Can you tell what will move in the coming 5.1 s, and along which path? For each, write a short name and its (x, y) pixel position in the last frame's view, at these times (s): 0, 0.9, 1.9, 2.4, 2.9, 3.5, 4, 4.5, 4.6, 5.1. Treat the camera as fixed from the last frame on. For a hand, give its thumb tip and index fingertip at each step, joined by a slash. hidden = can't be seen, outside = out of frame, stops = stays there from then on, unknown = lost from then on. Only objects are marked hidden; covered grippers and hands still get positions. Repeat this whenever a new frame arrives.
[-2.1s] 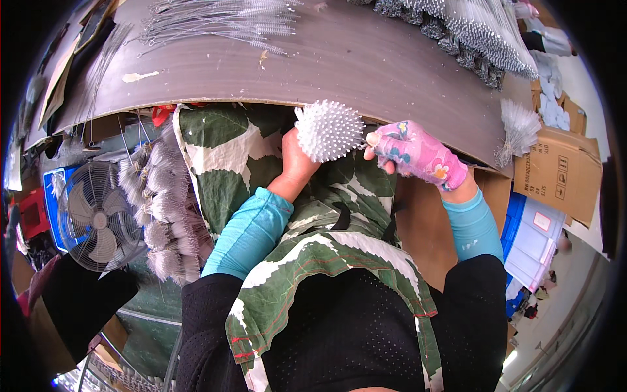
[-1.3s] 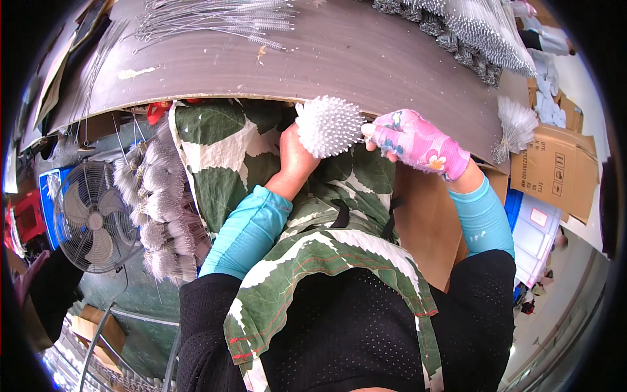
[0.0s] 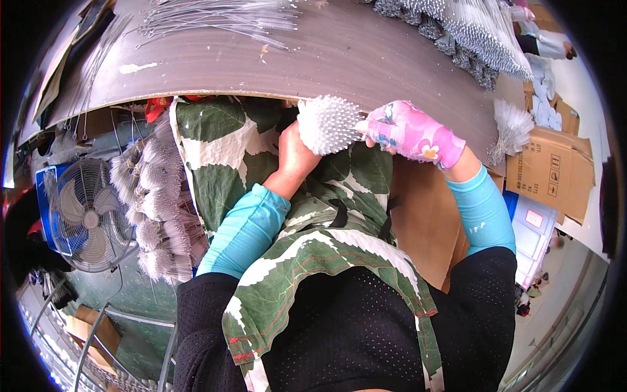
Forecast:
small metal thread snips: (362, 136) (368, 133) (357, 146) (356, 157) (358, 153) (359, 147) (358, 144) (358, 141) hidden hidden
left hand: (328, 133)/(320, 119) (340, 142)/(338, 119) (336, 140)/(333, 124) (325, 131)/(318, 116) (321, 130)/(318, 116) stops
right hand: (359, 125)/(372, 142) (375, 128)/(384, 149) (364, 145)/(367, 164) (364, 153)/(362, 181) (366, 147)/(363, 173) (364, 144)/(366, 166) (365, 143)/(377, 148) (363, 143)/(374, 151) (356, 140)/(372, 149) (351, 137)/(369, 143)

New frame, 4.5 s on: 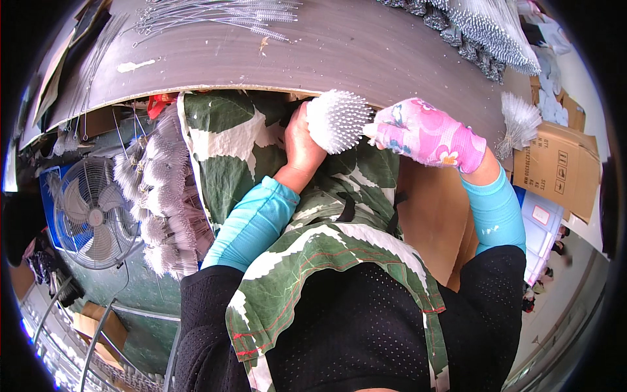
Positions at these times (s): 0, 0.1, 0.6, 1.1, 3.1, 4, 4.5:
small metal thread snips: (365, 133) hidden hidden hidden hidden hidden (405, 117)
left hand: (333, 123)/(322, 110) (333, 124)/(321, 110) (332, 121)/(320, 110) (333, 121)/(319, 109) (335, 122)/(326, 103) (335, 125)/(326, 104) (347, 134)/(344, 107)
right hand: (371, 135)/(382, 143) (364, 132)/(380, 141) (358, 129)/(377, 135) (354, 126)/(379, 142) (354, 120)/(379, 133) (347, 117)/(373, 134) (391, 137)/(383, 89)

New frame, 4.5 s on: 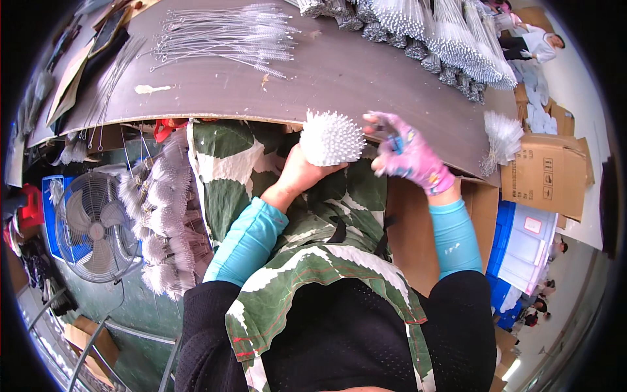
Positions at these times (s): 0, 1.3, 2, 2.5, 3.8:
bundle of white wire brushes: (332, 138) (326, 147) (325, 147) (325, 147) (315, 175)
small metal thread snips: (390, 143) (373, 154) (370, 150) (369, 152) (347, 130)
left hand: (339, 162)/(337, 137) (328, 154)/(324, 137) (330, 154)/(333, 140) (330, 154)/(328, 137) (334, 203)/(336, 179)
right hand: (377, 161)/(370, 118) (358, 165)/(358, 138) (362, 156)/(356, 149) (362, 160)/(356, 149) (334, 136)/(325, 140)

